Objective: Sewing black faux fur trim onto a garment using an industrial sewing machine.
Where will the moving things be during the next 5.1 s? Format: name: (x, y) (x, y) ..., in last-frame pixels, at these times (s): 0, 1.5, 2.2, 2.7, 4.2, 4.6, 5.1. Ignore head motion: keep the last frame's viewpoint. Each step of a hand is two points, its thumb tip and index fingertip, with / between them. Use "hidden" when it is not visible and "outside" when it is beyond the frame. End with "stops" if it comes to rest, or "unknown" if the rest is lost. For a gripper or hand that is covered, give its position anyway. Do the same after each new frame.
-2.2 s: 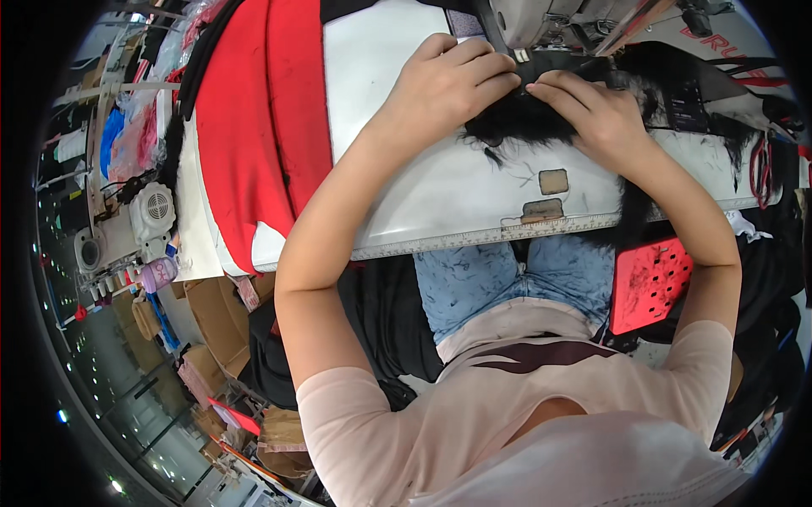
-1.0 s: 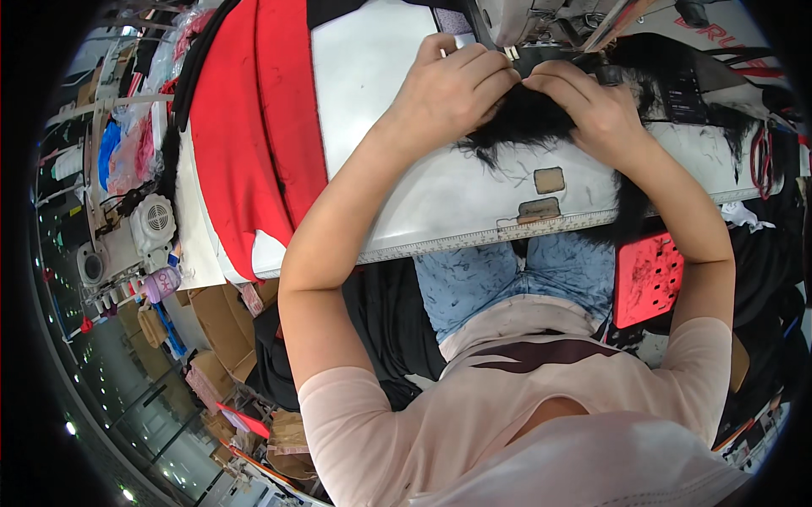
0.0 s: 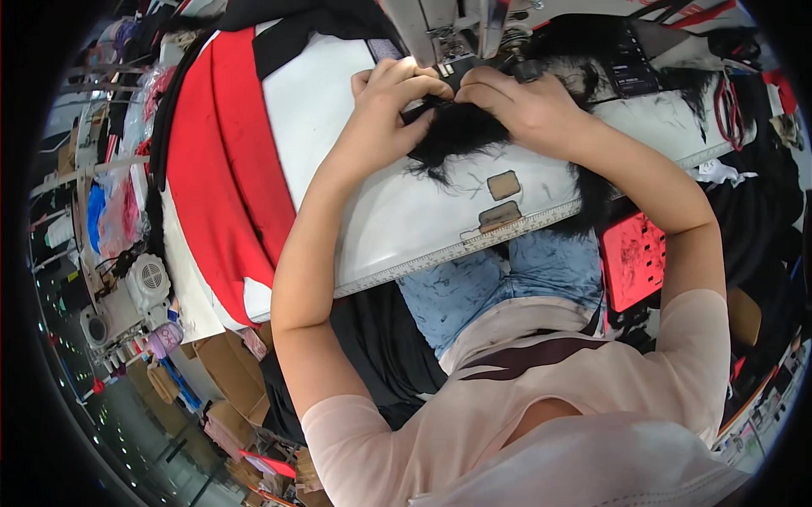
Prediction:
left hand: (427, 118)/(445, 98) (420, 116)/(436, 95) (428, 106)/(444, 86) (418, 105)/(429, 90) (428, 108)/(434, 101) (414, 117)/(421, 98) (427, 75)/(422, 69)
right hand: (495, 106)/(460, 92) (477, 112)/(456, 99) (483, 105)/(460, 95) (480, 112)/(459, 95) (508, 113)/(449, 91) (473, 109)/(459, 96) (519, 100)/(458, 79)

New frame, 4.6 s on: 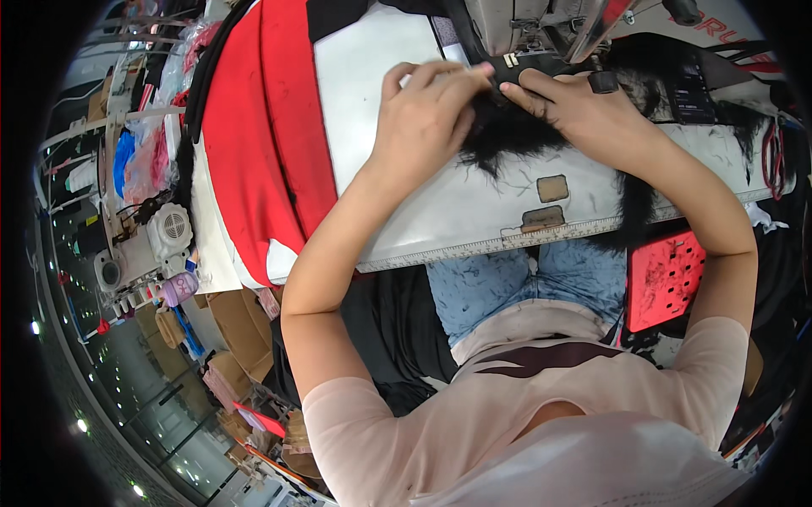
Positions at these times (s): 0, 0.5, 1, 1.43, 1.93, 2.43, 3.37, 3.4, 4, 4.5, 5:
black faux fur trim: (515, 129) (529, 126) (524, 120) (533, 101) (531, 97) (526, 95) (534, 112) (534, 111) (532, 107) (517, 102) (516, 96)
left hand: (470, 102)/(480, 85) (487, 62)/(484, 55) (480, 62)/(480, 51) (491, 92)/(504, 74) (495, 82)/(504, 66) (490, 79)/(500, 63) (502, 94)/(498, 86) (502, 96)/(499, 86) (496, 85)/(511, 71) (484, 87)/(499, 66) (483, 83)/(496, 63)
right hand: (531, 105)/(519, 89) (577, 103)/(520, 71) (571, 102)/(518, 70) (550, 76)/(522, 60) (544, 95)/(521, 58) (539, 99)/(524, 57) (577, 109)/(526, 75) (576, 109)/(526, 75) (563, 88)/(532, 67) (544, 92)/(527, 61) (545, 103)/(548, 86)

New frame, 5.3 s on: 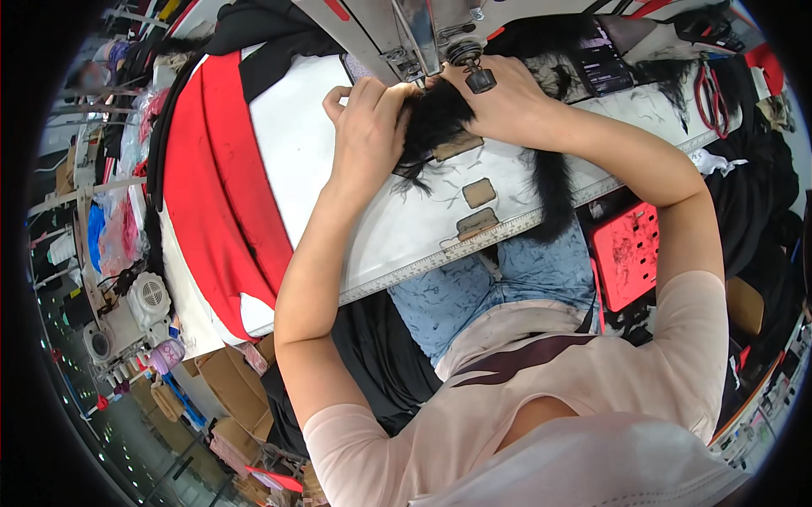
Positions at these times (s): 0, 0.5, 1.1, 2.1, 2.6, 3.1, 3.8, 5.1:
black faux fur trim: (438, 112) (437, 113) (454, 123) (453, 135) (447, 134) (459, 118) (454, 115) (438, 109)
left hand: (405, 110)/(412, 89) (401, 118)/(412, 93) (412, 103)/(418, 91) (402, 130)/(418, 104) (387, 120)/(416, 100) (400, 126)/(423, 97) (417, 117)/(414, 95) (409, 120)/(411, 93)
right hand: (466, 112)/(460, 87) (461, 104)/(440, 81) (483, 94)/(439, 85) (497, 112)/(434, 97) (489, 106)/(429, 92) (502, 114)/(456, 87) (466, 92)/(458, 80) (460, 105)/(445, 70)

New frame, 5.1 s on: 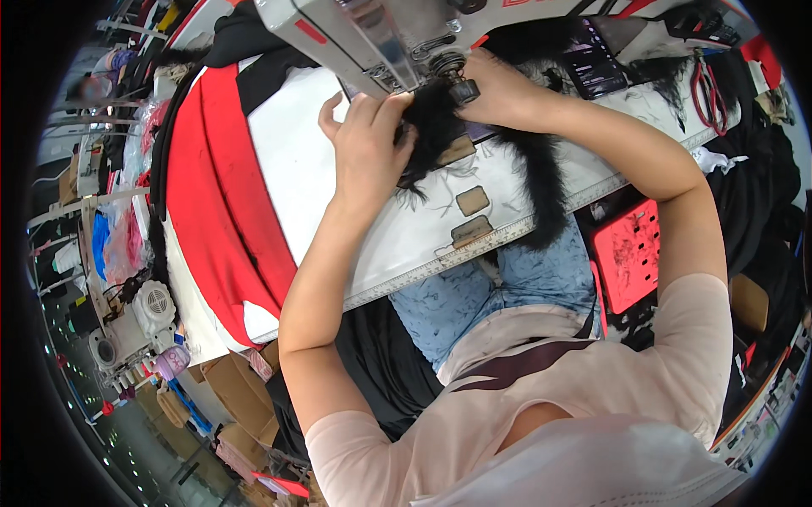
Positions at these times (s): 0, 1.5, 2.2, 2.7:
black faux fur trim: (435, 117) (449, 135) stops
right hand: (457, 112)/(441, 77) (474, 108)/(456, 97) (487, 102)/(437, 88) (486, 103)/(437, 88)

